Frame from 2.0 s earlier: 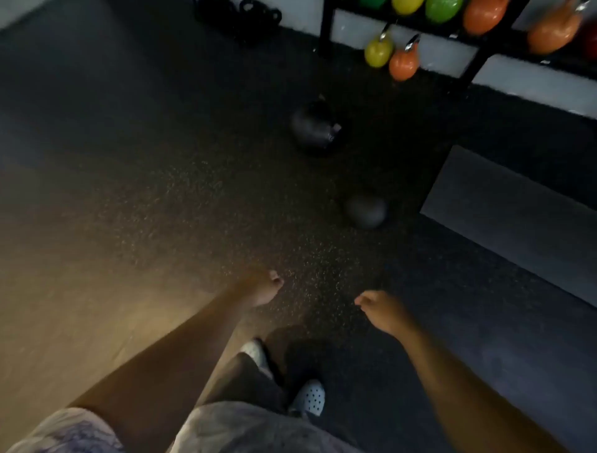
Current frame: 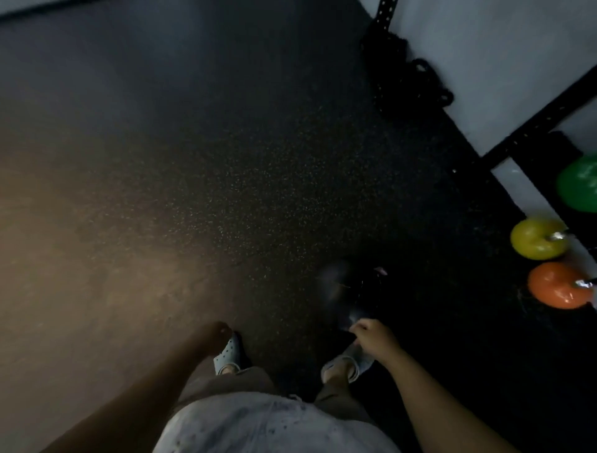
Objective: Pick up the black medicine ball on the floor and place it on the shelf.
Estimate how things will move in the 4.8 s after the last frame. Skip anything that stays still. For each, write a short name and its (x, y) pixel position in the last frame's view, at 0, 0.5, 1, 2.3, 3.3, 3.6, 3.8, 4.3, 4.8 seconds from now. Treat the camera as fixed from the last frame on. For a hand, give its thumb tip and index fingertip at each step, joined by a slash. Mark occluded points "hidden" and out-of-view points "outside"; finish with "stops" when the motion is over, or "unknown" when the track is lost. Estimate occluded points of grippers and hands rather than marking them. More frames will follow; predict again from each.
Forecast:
black stitched 2 kg medicine ball: (354, 292) (354, 292) (354, 292) (435, 129) hidden hidden hidden hidden hidden
left hand: (227, 332)/(228, 334) (287, 309)/(287, 312) (313, 290)/(312, 294) (387, 82)/(369, 112) unknown
right hand: (354, 329)/(350, 338) (411, 280)/(406, 288) (382, 257)/(382, 264) (537, 78)/(523, 92) unknown

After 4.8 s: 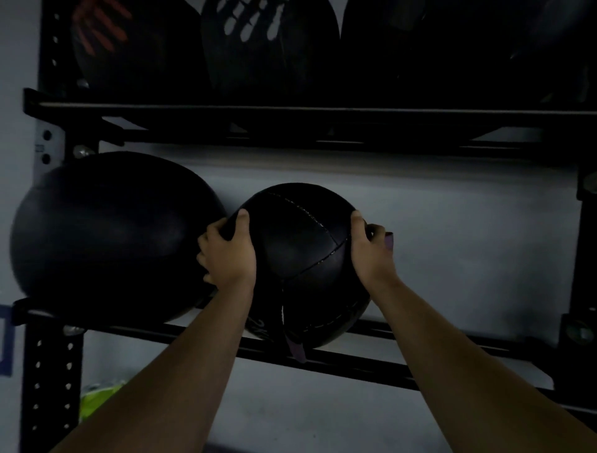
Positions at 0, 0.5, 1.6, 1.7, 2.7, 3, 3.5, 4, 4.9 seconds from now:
black stitched 2 kg medicine ball: (298, 264) (305, 266) (330, 245) stops
large black medicine ball: (462, 51) (462, 51) (465, 14) (458, 16) outside outside outside outside (518, 277)
left hand: (240, 211)/(227, 219) (275, 208)/(279, 216) outside outside outside outside unknown
right hand: (357, 208)/(360, 224) (414, 197)/(415, 202) outside outside outside outside unknown

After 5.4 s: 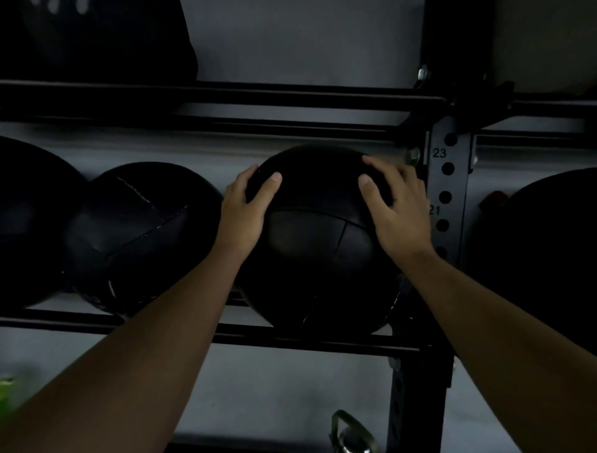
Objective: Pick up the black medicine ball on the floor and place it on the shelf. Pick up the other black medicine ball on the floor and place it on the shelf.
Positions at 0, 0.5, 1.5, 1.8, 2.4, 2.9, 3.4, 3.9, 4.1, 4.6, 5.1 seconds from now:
left hand: (276, 173)/(261, 162) (268, 195)/(245, 183) unknown
right hand: (367, 177)/(366, 157) (367, 200)/(384, 170) unknown

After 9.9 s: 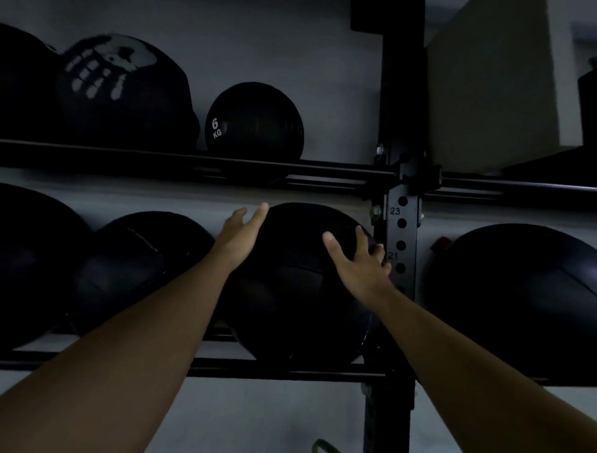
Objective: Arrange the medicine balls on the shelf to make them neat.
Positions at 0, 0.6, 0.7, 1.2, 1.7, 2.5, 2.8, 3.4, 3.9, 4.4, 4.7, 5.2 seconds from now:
black stitched 2 kg medicine ball: (145, 271) (145, 271) (145, 271) (145, 271) (145, 271) (108, 282) (104, 279) (102, 280) (104, 281) (90, 282) (107, 279) (114, 277)
large black medicine ball: (298, 285) (309, 286) (309, 286) (307, 284) (309, 287) (257, 276) stops
left hand: (268, 202)/(250, 205) (269, 234)/(255, 238) (270, 234)/(253, 240) (274, 218)/(266, 224) (268, 226)/(255, 220) (130, 230)/(100, 227) (128, 234)/(101, 235) (119, 237)/(108, 231) (109, 234)/(110, 226) (111, 225)/(114, 222) (119, 229)/(105, 234) (130, 212)/(130, 220)
right hand: (327, 235)/(358, 225) (340, 234)/(353, 219) (337, 231)/(352, 220) (321, 222)/(338, 212) (325, 222)/(334, 209) (156, 208)/(185, 212) (156, 207)/(176, 218) (156, 219)/(175, 213) (152, 218)/(179, 217) (136, 240)/(170, 226) (162, 225)/(178, 215) (151, 219)/(166, 209)

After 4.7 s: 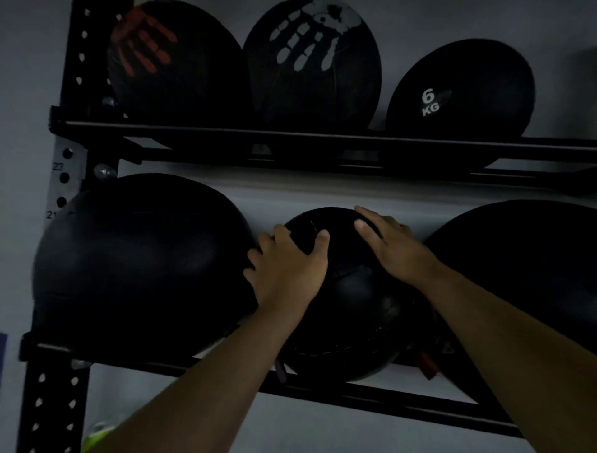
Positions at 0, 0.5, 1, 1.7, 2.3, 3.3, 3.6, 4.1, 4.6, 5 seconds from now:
left hand: (324, 230)/(292, 234) (326, 209)/(303, 217) (324, 236)/(305, 214) (331, 237)/(296, 217) (313, 246)/(289, 237) (333, 242)/(306, 214) (320, 218)/(280, 227) (333, 224)/(313, 214) (338, 232)/(313, 218) (333, 227)/(312, 214)
right hand: (358, 225)/(357, 213) (350, 218)/(350, 205) (359, 240)/(364, 220) (358, 236)/(357, 214) (352, 228)/(344, 210) (351, 264)/(364, 234) (350, 224)/(339, 212) (365, 253)/(369, 225) (361, 222)/(358, 212) (365, 222)/(364, 214)

